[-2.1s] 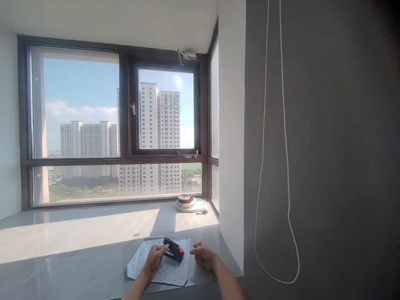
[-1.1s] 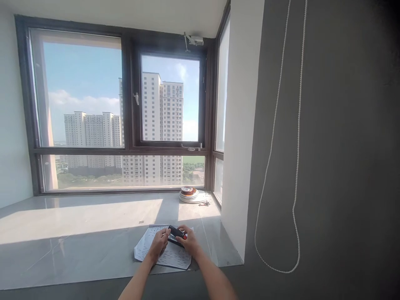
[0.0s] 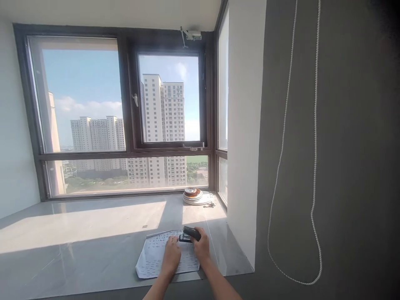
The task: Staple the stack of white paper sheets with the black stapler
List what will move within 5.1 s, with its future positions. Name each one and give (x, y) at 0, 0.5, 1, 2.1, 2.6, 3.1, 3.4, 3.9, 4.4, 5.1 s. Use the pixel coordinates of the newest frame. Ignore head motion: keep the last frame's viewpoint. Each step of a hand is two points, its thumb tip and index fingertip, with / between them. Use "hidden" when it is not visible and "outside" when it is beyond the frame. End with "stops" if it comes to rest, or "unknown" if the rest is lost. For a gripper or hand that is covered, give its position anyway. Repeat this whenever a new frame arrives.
black stapler with orange button: (191, 235) (187, 237) (184, 242) (184, 241) (183, 242) (184, 240) (185, 241) (182, 245) (177, 247) (178, 247)
left hand: (175, 247)/(181, 240) (164, 245)/(169, 241) (162, 244)/(166, 242) (162, 242)/(166, 244) (161, 240)/(166, 242) (160, 240)/(165, 240) (161, 245)/(166, 243) (170, 253)/(171, 240) (171, 253)/(172, 238) (166, 247)/(168, 240)
right hand: (192, 237)/(192, 228) (189, 241)/(190, 230) (193, 230)/(190, 232) (197, 231)/(193, 234) (197, 231)/(193, 237) (194, 230)/(191, 232) (188, 244)/(188, 234) (191, 246)/(184, 246) (186, 251)/(179, 252) (187, 250)/(180, 251)

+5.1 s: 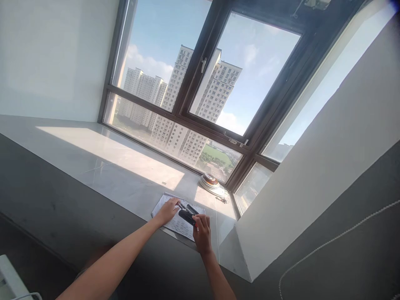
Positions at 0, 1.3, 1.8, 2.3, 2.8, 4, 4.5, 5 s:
small strip of staples: (164, 182) (164, 182) (164, 182) (164, 182) (164, 182) hidden hidden (184, 193)
left hand: (177, 208)/(181, 203) (177, 211)/(181, 210) (182, 209)/(179, 204) (181, 202)/(178, 207) (182, 202)/(177, 209) (163, 185)/(165, 184) (165, 182)/(165, 181) (185, 195)/(183, 194)
right hand: (198, 222)/(191, 219) (193, 216)/(193, 212) (183, 211)/(179, 211) (223, 207)/(218, 206) (224, 219)/(218, 214) (217, 223)/(217, 220) stops

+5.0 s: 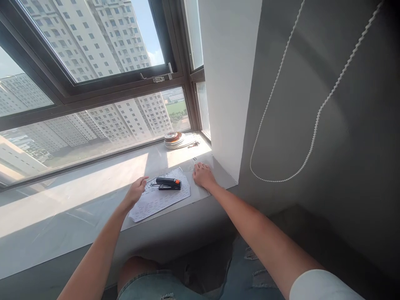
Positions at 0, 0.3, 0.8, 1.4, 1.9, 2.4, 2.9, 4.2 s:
black stapler with orange button: (168, 183) (168, 183) (168, 183) (167, 184) (168, 184) (168, 184) (169, 183) (181, 179)
left hand: (148, 180)/(149, 177) (151, 180)/(154, 174) (157, 185)/(158, 184) (156, 184)/(157, 183) (157, 185)/(157, 183) (161, 179)/(152, 177) (167, 177)/(156, 178) (125, 198)/(122, 196)
right hand: (194, 171)/(195, 169) (195, 171)/(195, 168) (195, 170)/(194, 168) (195, 171)/(194, 168) (195, 171)/(194, 168) (195, 171)/(194, 169) (194, 171)/(193, 169) (185, 184)/(187, 180)

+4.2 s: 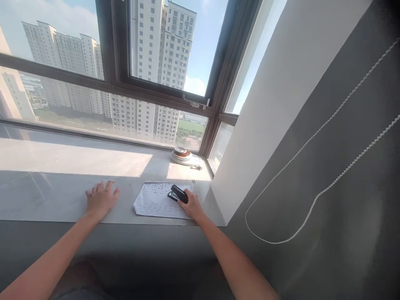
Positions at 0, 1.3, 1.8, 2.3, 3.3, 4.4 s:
black stapler with orange button: (178, 195) (181, 200) (170, 195) (195, 197) (185, 199) (187, 199)
stack of white paper sheets: (164, 201) (164, 201) (164, 201) (154, 206) hidden (153, 210)
left hand: (120, 188)/(116, 185) (90, 193)/(83, 189) (121, 194)/(125, 190) (162, 211)/(164, 198) unknown
right hand: (180, 201)/(183, 199) (183, 189)/(180, 190) (170, 192)/(170, 185) (193, 198)/(191, 193) (184, 190)/(187, 201) (181, 194)/(184, 201)

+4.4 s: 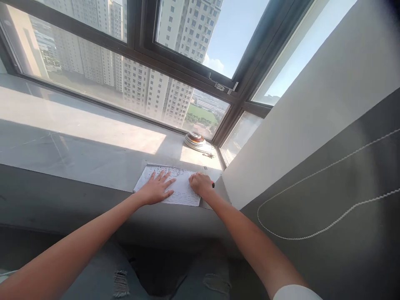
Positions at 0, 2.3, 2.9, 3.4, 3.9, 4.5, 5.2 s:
black stapler with orange button: (201, 182) (148, 163) (148, 163) (148, 163) (148, 163) (189, 174) (190, 175)
stack of white paper sheets: (169, 186) (126, 178) (136, 180) (169, 180) stops
left hand: (174, 191)/(176, 179) (76, 158)/(77, 154) (77, 159)/(77, 154) (78, 158)/(77, 152) (158, 172)/(160, 164) (160, 175)/(160, 167) (162, 166)/(166, 164)
right hand: (192, 176)/(194, 184) (144, 159)/(143, 154) (154, 161)/(153, 153) (183, 165)/(180, 163) (184, 164)/(180, 160) (187, 180)/(185, 171) (197, 171)/(189, 173)

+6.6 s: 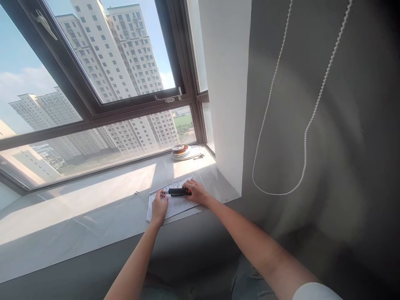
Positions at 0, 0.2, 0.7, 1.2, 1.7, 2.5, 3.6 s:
left hand: (167, 197)/(165, 190) (167, 196)/(165, 190) (169, 195)/(165, 191) (170, 193)/(165, 191) (169, 193)/(165, 191) (167, 192)/(166, 196) (177, 199)/(178, 198)
right hand: (185, 196)/(183, 190) (185, 196)/(182, 192) (185, 194)/(179, 191) (184, 197)/(176, 196) (184, 196)/(177, 196) (186, 190)/(183, 184) (180, 201)/(179, 197)

